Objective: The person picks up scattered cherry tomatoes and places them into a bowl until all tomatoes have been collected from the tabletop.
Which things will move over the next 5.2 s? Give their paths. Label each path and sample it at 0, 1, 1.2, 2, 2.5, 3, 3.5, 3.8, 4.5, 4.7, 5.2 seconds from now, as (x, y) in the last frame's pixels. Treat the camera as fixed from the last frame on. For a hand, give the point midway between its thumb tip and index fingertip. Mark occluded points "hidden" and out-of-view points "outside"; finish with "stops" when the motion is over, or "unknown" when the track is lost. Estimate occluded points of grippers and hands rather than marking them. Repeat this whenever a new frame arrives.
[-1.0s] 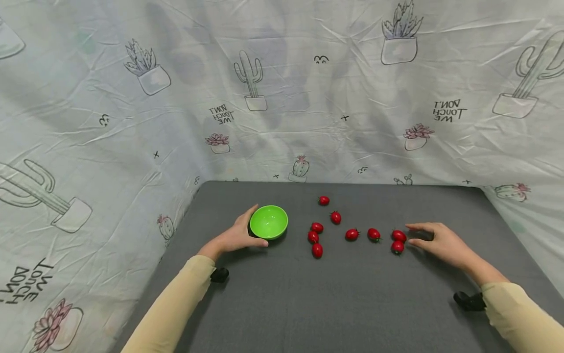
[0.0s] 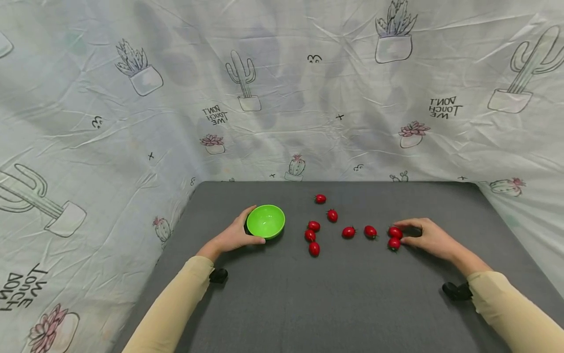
red cherry tomato: (395, 232) (391, 229) (390, 229) (391, 222) (378, 209) (347, 202) (319, 198) (305, 198) (279, 210) (273, 213) (266, 226)
right hand: (396, 233) (393, 228) (391, 228) (391, 223) (377, 210) (345, 203) (316, 198) (302, 199) (274, 212) (269, 215) (262, 227)

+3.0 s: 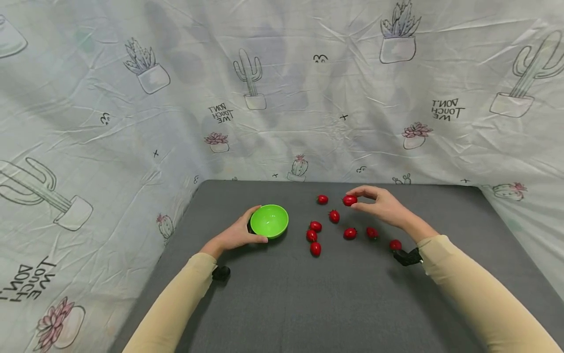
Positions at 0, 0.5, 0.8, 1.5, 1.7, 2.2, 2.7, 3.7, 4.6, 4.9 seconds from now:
red cherry tomato: (350, 200) (322, 196) (308, 196) (282, 207) (276, 211) (269, 223) (270, 227) stops
right hand: (349, 201) (320, 195) (306, 196) (277, 209) (273, 212) (265, 224) (266, 228) (287, 212) (344, 206) (361, 214)

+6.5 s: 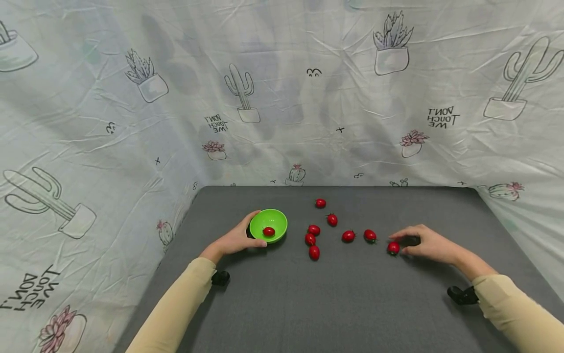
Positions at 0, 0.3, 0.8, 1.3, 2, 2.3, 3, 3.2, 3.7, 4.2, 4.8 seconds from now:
red cherry tomato: (393, 248) (393, 248) (393, 249) (393, 250) (391, 242) (382, 231) (351, 215) (342, 214) (329, 215) (314, 215) (294, 216)
right hand: (395, 246) (393, 249) (393, 251) (392, 251) (389, 244) (381, 233) (349, 218) (339, 216) (326, 218) (309, 217) (290, 218)

